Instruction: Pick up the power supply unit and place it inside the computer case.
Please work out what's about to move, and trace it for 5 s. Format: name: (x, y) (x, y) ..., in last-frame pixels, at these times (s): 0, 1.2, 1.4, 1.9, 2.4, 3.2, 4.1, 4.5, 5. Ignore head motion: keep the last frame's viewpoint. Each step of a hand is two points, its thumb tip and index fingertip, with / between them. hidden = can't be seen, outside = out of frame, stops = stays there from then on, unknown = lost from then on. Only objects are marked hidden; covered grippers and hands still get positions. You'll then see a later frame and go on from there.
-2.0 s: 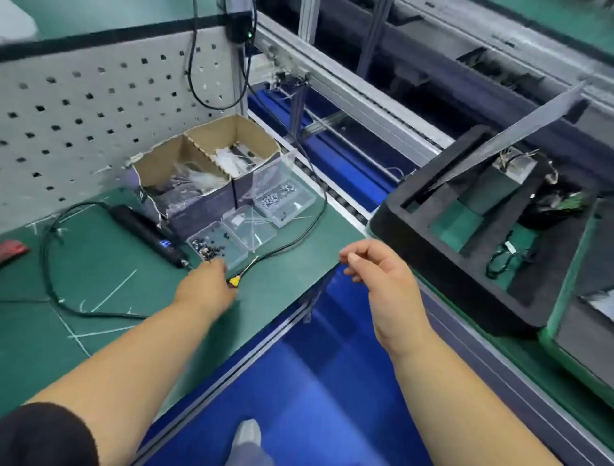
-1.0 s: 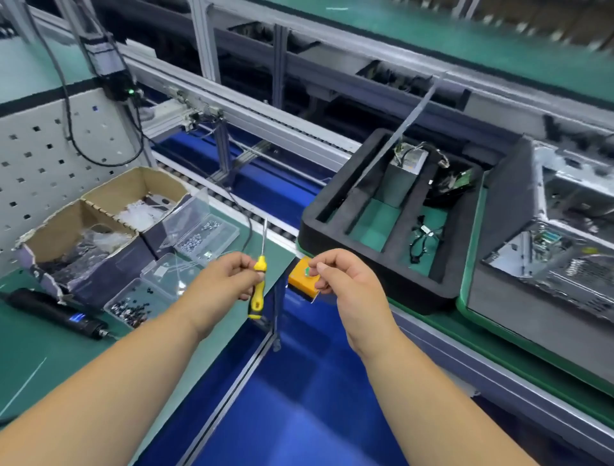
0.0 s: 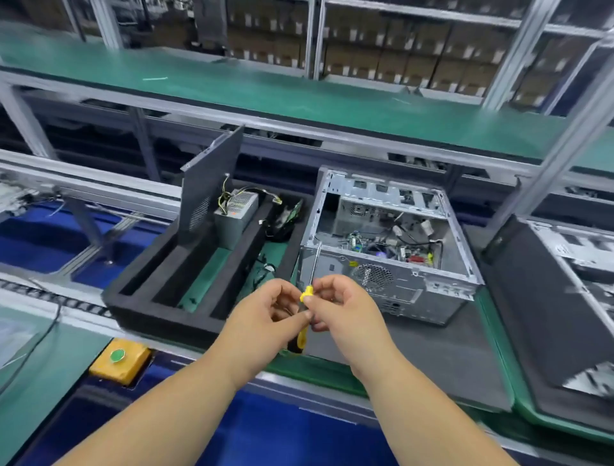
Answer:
yellow and black screwdriver: (306, 304) (279, 292) stops
dark grey case side panel: (208, 187) (208, 187) (208, 187) (208, 187) (208, 187) (214, 175) (186, 168) (187, 175) (186, 173)
left hand: (311, 315)/(304, 303) (282, 289)/(274, 284) (283, 290)/(276, 285) (283, 288)/(276, 285) (262, 241)/(261, 236) (219, 206)/(209, 171) (195, 195)/(179, 166) (204, 204)/(194, 181) (202, 206)/(195, 184)
right hand: (305, 300)/(307, 291) (289, 215)/(278, 212) (296, 217)/(286, 213) (302, 217)/(293, 215) (295, 199)/(285, 197) (227, 172)/(219, 170) (223, 190)/(227, 187) (210, 202)/(249, 185) (217, 208)/(252, 184)

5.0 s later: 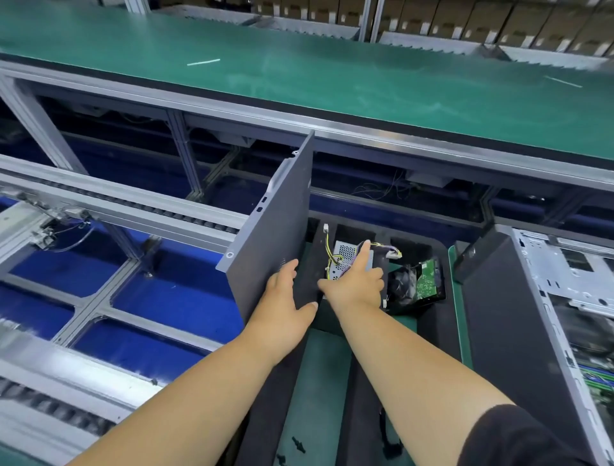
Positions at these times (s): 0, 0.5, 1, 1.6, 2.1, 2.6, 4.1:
grey power supply unit with cables: (343, 277) (360, 258) (395, 270) (578, 329) outside outside outside
dark grey case side panel: (272, 229) (272, 251) stops
left hand: (312, 302)/(294, 258) (330, 279)/(308, 258) (370, 280)/(383, 279) outside/(573, 366) unknown
right hand: (318, 282)/(369, 242) (358, 262)/(421, 216) (477, 293)/(549, 206) outside outside outside outside

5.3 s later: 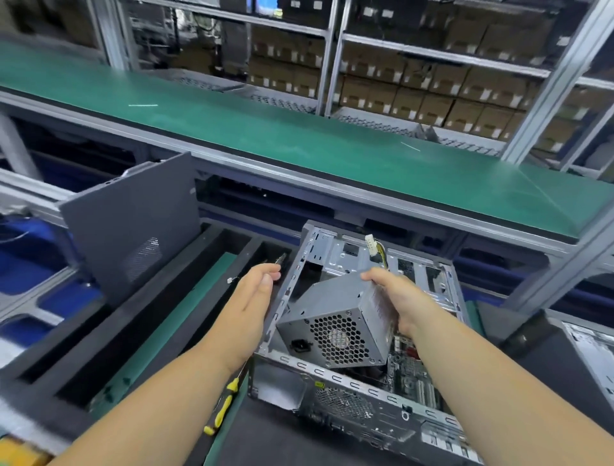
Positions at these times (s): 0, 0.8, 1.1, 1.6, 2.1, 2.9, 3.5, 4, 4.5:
grey power supply unit with cables: (338, 320) (328, 326) (318, 331) (312, 333) (305, 330) (308, 320) (299, 303) (299, 303) (300, 328)
left hand: (265, 276)/(285, 270) (270, 284)/(290, 282) (265, 283)/(286, 286) (297, 307)/(285, 286) (299, 326)/(281, 292) (297, 327)/(286, 279) (374, 312)/(377, 298) (366, 300)/(366, 291) (321, 282)/(319, 265)
right hand: (358, 276)/(367, 283) (335, 287)/(352, 280) (316, 296)/(342, 277) (301, 294)/(333, 283) (288, 291)/(323, 279) (361, 299)/(363, 308) (370, 317)/(356, 305) (372, 294)/(371, 293) (381, 304)/(379, 305)

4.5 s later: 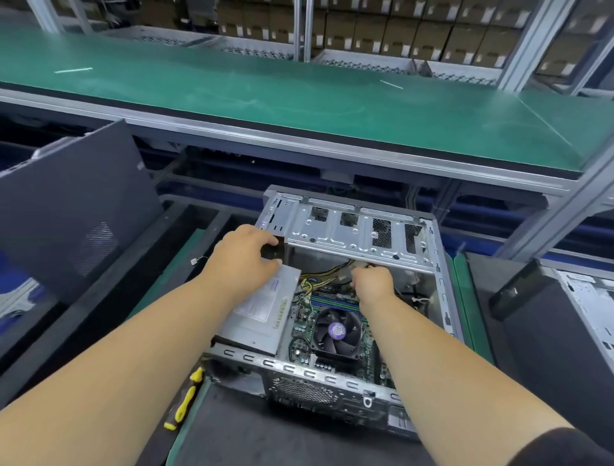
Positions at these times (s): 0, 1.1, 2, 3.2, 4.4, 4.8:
grey power supply unit with cables: (261, 309) (265, 303) (263, 300) (262, 295) (255, 313) (251, 315)
left hand: (277, 257)/(276, 238) (251, 280)/(242, 265) (253, 276)/(240, 260) (236, 352)/(258, 281) (245, 300)/(238, 301) (243, 303)/(233, 313)
right hand: (354, 272)/(351, 274) (259, 284)/(282, 269) (265, 294)/(284, 254) (267, 284)/(269, 265) (233, 244)/(250, 274) (235, 225)/(247, 262)

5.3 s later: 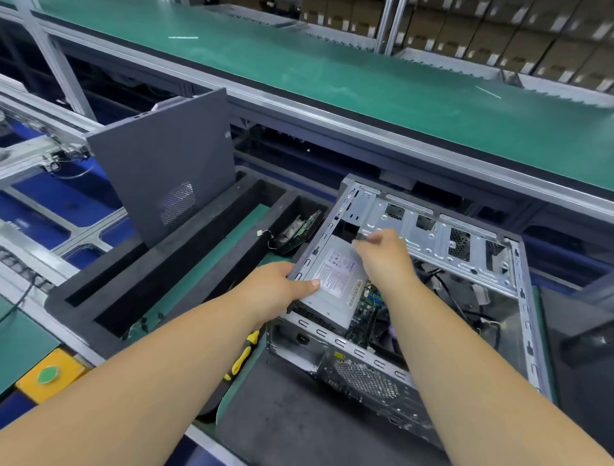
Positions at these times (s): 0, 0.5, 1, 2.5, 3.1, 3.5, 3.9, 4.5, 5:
grey power supply unit with cables: (335, 281) (332, 281) (334, 275) (331, 277) (334, 275) (331, 277) (329, 282) (327, 292) (329, 291)
left hand: (319, 278)/(316, 275) (302, 341)/(292, 267) (294, 318)/(294, 278) (342, 278)/(314, 265) (319, 359)/(347, 273) (320, 350)/(345, 278) (315, 346)/(339, 290) (301, 347)/(333, 274) (300, 330)/(332, 274)
right hand: (351, 237)/(358, 242) (345, 250)/(359, 258) (345, 246)/(346, 252) (339, 243)/(345, 248) (350, 235)/(342, 246) (347, 237)/(342, 249) (346, 243)/(345, 257) (337, 243)/(340, 254) (339, 245)/(337, 265)

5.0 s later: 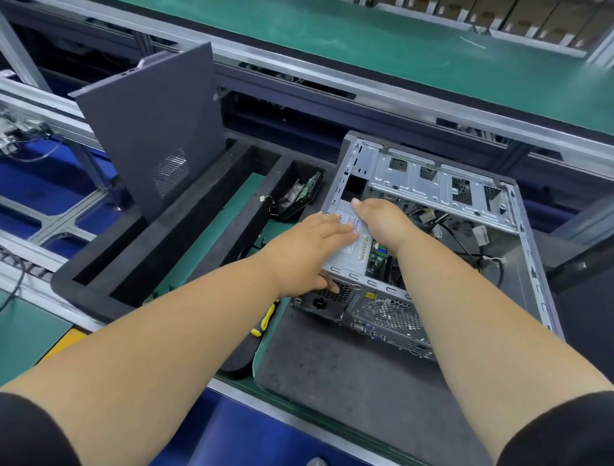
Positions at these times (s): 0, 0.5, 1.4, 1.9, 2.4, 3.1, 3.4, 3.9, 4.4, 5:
left hand: (327, 280)/(354, 224) (333, 280)/(356, 227) (326, 299)/(313, 259) (331, 308)/(309, 258) (323, 309)/(335, 236) (297, 280)/(330, 247) (300, 279)/(333, 247) (314, 285)/(346, 248) (337, 250)/(343, 250) (389, 224)/(372, 221)
right hand: (353, 199)/(351, 219) (352, 197)/(355, 219) (359, 205)/(353, 223) (358, 212)/(347, 233) (334, 309)/(355, 227) (351, 291)/(360, 230) (350, 292)/(357, 233) (338, 305)/(366, 245) (344, 330)/(333, 325) (310, 333)/(312, 325)

